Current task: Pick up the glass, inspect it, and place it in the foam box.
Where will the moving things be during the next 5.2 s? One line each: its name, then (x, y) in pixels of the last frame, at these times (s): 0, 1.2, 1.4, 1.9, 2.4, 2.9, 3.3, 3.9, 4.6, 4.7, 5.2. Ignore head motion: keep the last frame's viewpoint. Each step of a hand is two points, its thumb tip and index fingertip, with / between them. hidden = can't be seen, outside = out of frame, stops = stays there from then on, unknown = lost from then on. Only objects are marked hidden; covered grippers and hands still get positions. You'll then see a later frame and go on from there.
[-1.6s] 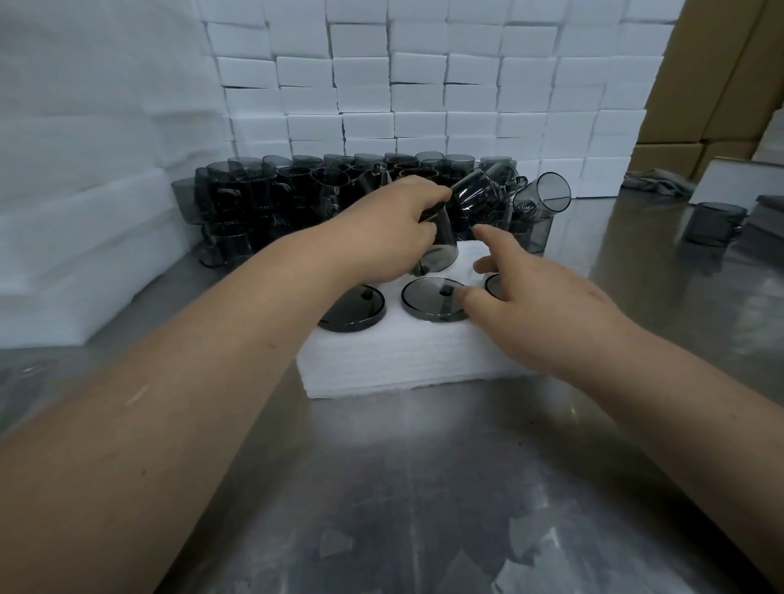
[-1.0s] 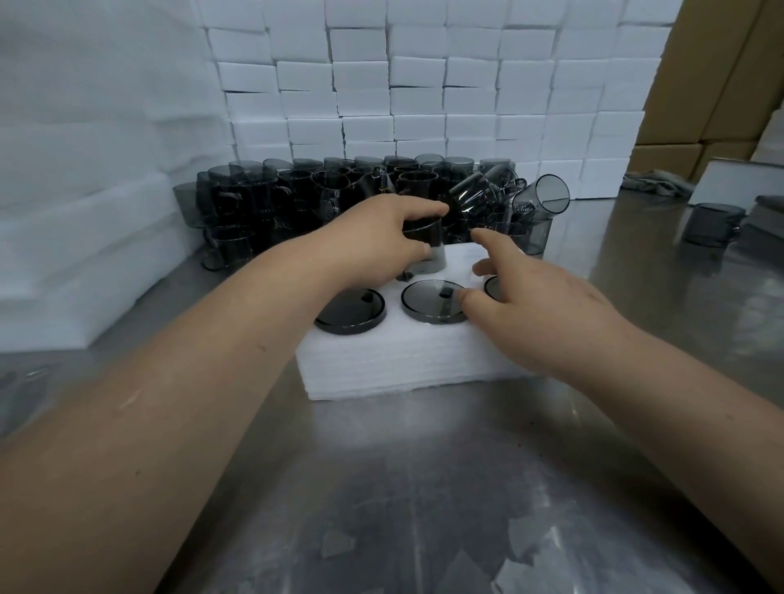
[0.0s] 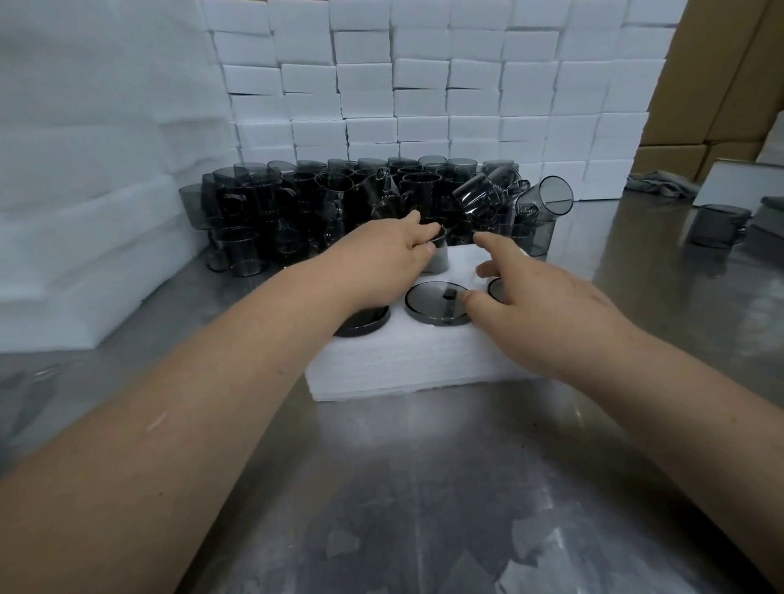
smoky glass mug: (333, 194) (333, 194) (333, 194) (333, 194) (333, 194) (333, 194) (333, 194) (342, 188) (354, 134) (377, 121) (414, 180)
left hand: (430, 242)/(441, 218) (438, 277)/(434, 262) (452, 284)/(444, 262) (449, 279)/(441, 235) (453, 287)/(438, 240) (451, 286)/(439, 239) (412, 226)/(408, 236) (332, 209)/(343, 192) (344, 155)/(341, 106) (364, 141)/(357, 79) (397, 183)/(406, 139)
right hand: (457, 280)/(462, 219) (458, 282)/(461, 222) (453, 280)/(458, 223) (452, 279)/(446, 247) (450, 281)/(443, 260) (421, 334)/(415, 273) (421, 338)/(423, 260) (421, 335)/(420, 257) (419, 338)/(419, 258) (421, 334)/(420, 261) (452, 272)/(450, 214)

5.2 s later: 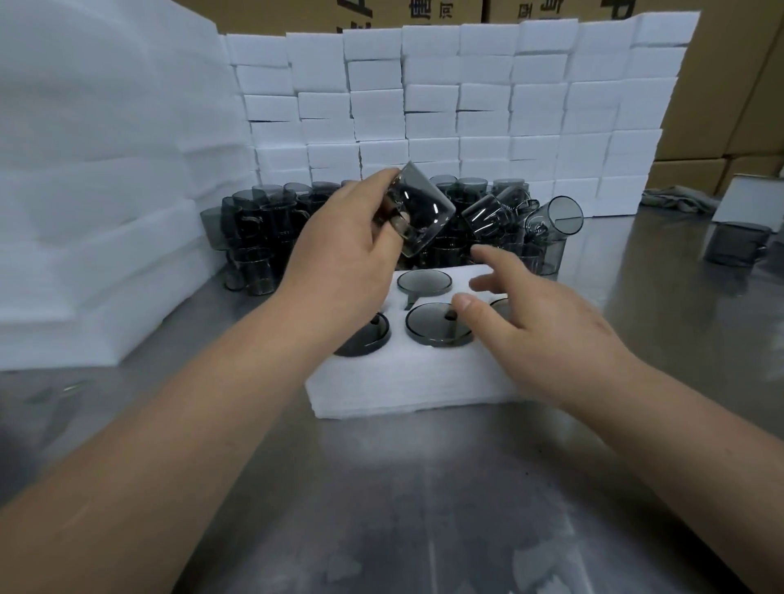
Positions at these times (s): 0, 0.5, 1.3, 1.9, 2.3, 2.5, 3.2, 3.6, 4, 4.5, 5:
smoky glass mug: (418, 209) (444, 229) (442, 256) (451, 257) (440, 250) (446, 251) (450, 249) (450, 252) (449, 236) (444, 242) (417, 252)
left hand: (402, 211)/(412, 169) (418, 231)/(442, 176) (420, 249)/(423, 210) (434, 287)/(428, 208) (419, 263)/(420, 206) (422, 267)/(425, 210) (411, 257)/(420, 209) (408, 247)/(416, 219) (410, 250)/(426, 202) (422, 237)/(446, 230) (438, 233)/(443, 257)
right hand: (455, 298)/(455, 239) (454, 295)/(476, 201) (460, 285)/(451, 237) (451, 292)/(466, 260) (449, 301)/(448, 255) (464, 291)/(461, 233) (459, 286)/(457, 267) (453, 289)/(459, 268) (461, 276)/(478, 191) (473, 279)/(464, 211) (463, 291)/(502, 178)

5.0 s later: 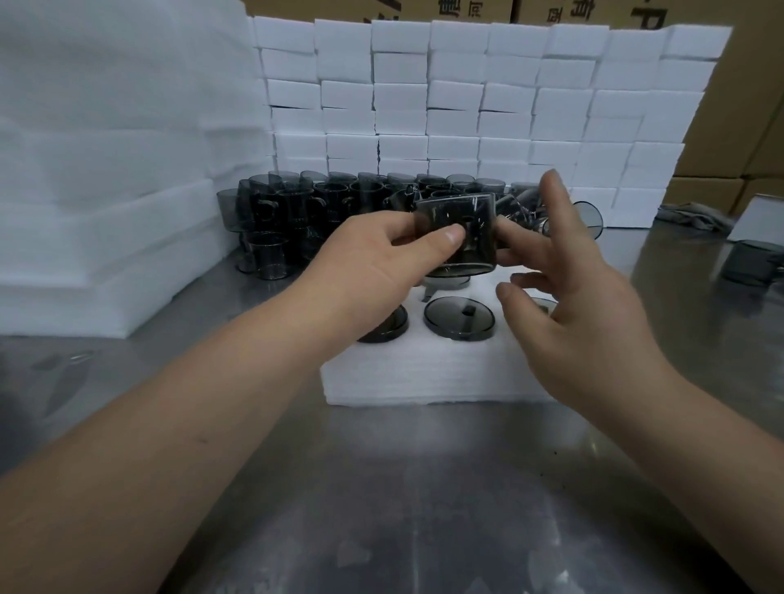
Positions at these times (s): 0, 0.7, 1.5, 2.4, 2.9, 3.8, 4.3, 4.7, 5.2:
smoky glass mug: (458, 234) (423, 234) (404, 214) (482, 248) (565, 213) (504, 251) (439, 229) (451, 236) (464, 270)
left hand: (468, 223)/(471, 248) (459, 221)/(447, 214) (409, 187)/(387, 186) (481, 276)/(465, 182) (464, 297)/(459, 249) (519, 296)/(495, 194) (414, 181)/(433, 201) (424, 164)/(485, 227) (453, 185)/(494, 248)
right hand: (488, 284)/(545, 167) (473, 312)/(502, 169) (491, 293)/(471, 253) (465, 305)/(508, 194) (544, 226)/(599, 165) (467, 299)/(515, 175) (553, 232)/(530, 198) (517, 237)/(511, 183) (508, 266)/(496, 183)

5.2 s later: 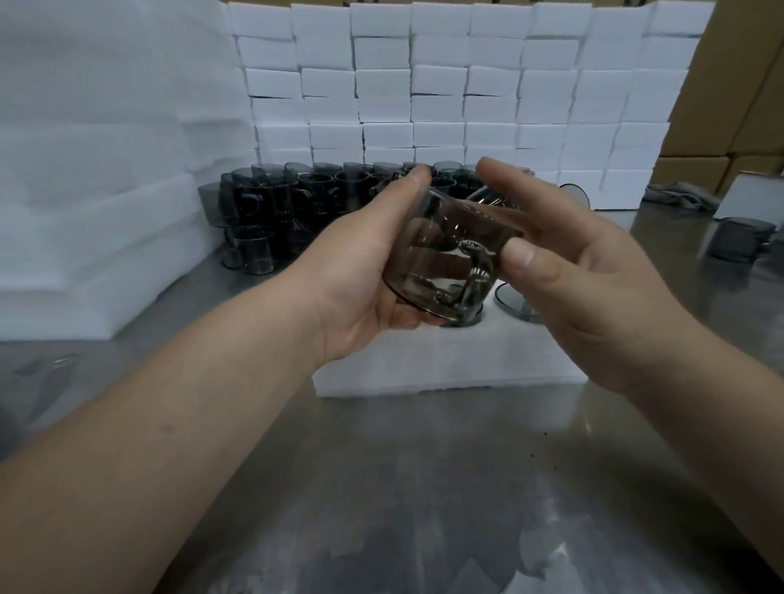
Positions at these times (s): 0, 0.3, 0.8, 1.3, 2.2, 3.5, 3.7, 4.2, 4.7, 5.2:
smoky glass mug: (448, 255) (496, 215) (500, 241) (495, 244) (500, 254) (488, 259) (484, 263) (481, 264) (596, 243) (596, 243)
left hand: (434, 168)/(479, 232) (409, 178)/(418, 221) (437, 275)/(425, 280) (438, 277)/(422, 284) (441, 276)/(426, 285) (443, 279)/(425, 281) (443, 279)/(425, 280) (443, 278)/(424, 283) (442, 279)/(423, 290) (452, 355)/(424, 268)
right hand: (490, 249)/(477, 165) (515, 202)/(538, 154) (503, 224)/(510, 199) (505, 235)/(500, 213) (514, 243)/(480, 224) (497, 247)/(466, 231) (493, 255)/(463, 240) (477, 261)/(460, 258) (473, 267)/(474, 221) (472, 269)/(472, 242)

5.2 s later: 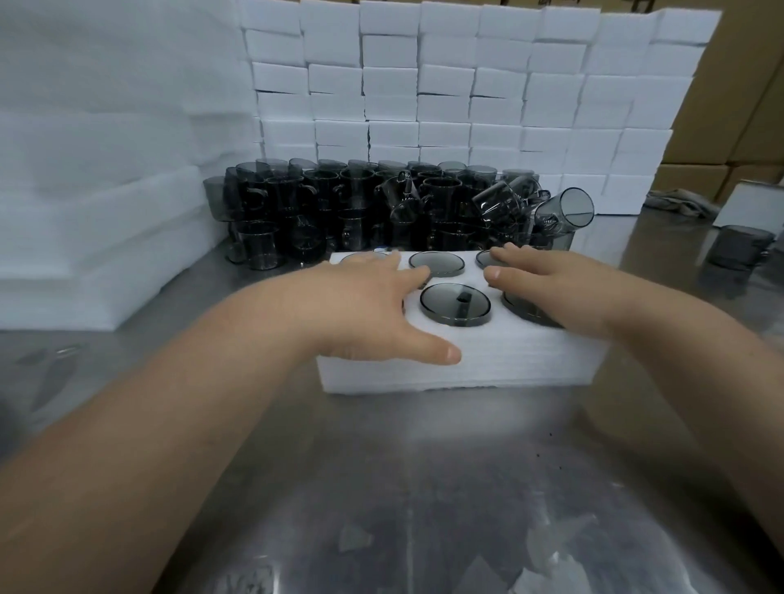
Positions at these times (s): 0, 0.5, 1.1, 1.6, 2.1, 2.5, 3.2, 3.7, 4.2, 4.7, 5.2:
white foam box with six slots: (456, 322) (456, 322) (580, 310) (610, 296) stops
left hand: (461, 355)/(431, 268) (445, 355)/(401, 259) (455, 289)/(446, 234) (440, 321)/(440, 296) (446, 326)/(444, 308) (448, 329)/(446, 313) (447, 330)/(447, 311) (449, 331)/(447, 313) (403, 317)/(416, 320) (392, 313)/(412, 319) (393, 304)/(405, 308)
right hand: (479, 269)/(479, 243) (449, 368)/(424, 263) (422, 358)/(412, 289) (488, 300)/(471, 258) (489, 284)/(479, 255) (501, 277)/(477, 263) (487, 279)/(496, 244) (492, 279)/(491, 246) (412, 357)/(385, 317) (408, 344)/(390, 312) (408, 317)/(389, 307)

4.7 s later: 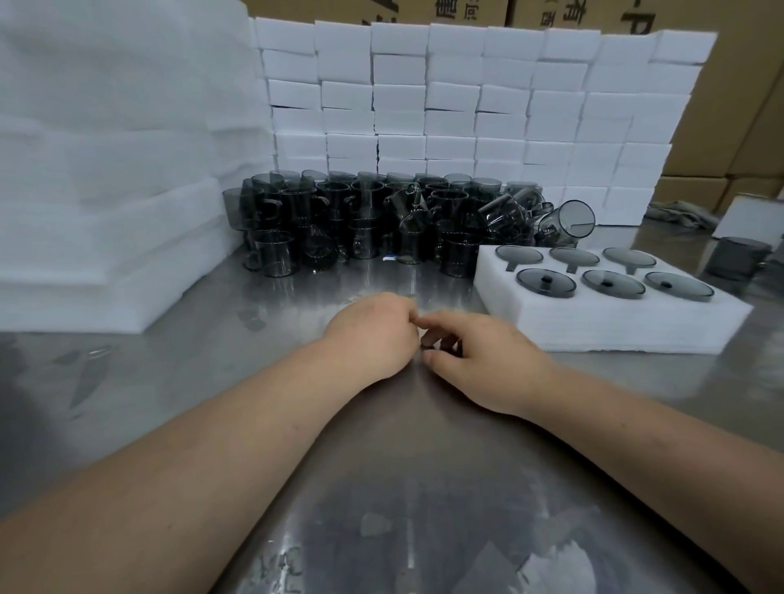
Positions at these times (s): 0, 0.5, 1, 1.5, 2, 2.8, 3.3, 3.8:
smoky glass mug: (273, 254) (273, 254) (273, 254) (280, 247) (287, 240) (430, 278) (423, 279) (414, 292)
left hand: (403, 319)/(422, 325) (404, 310)/(415, 315) (401, 305)/(403, 314) (324, 241)/(299, 198) (291, 254)/(295, 226) (415, 256)/(425, 243) (406, 270)/(399, 248) (419, 288)/(409, 276)
right hand: (420, 349)/(402, 318) (418, 323)/(400, 314) (420, 319)/(403, 325) (415, 312)/(407, 329) (417, 314)/(410, 330) (419, 269)/(402, 298) (411, 281)/(424, 265) (409, 297)/(421, 285)

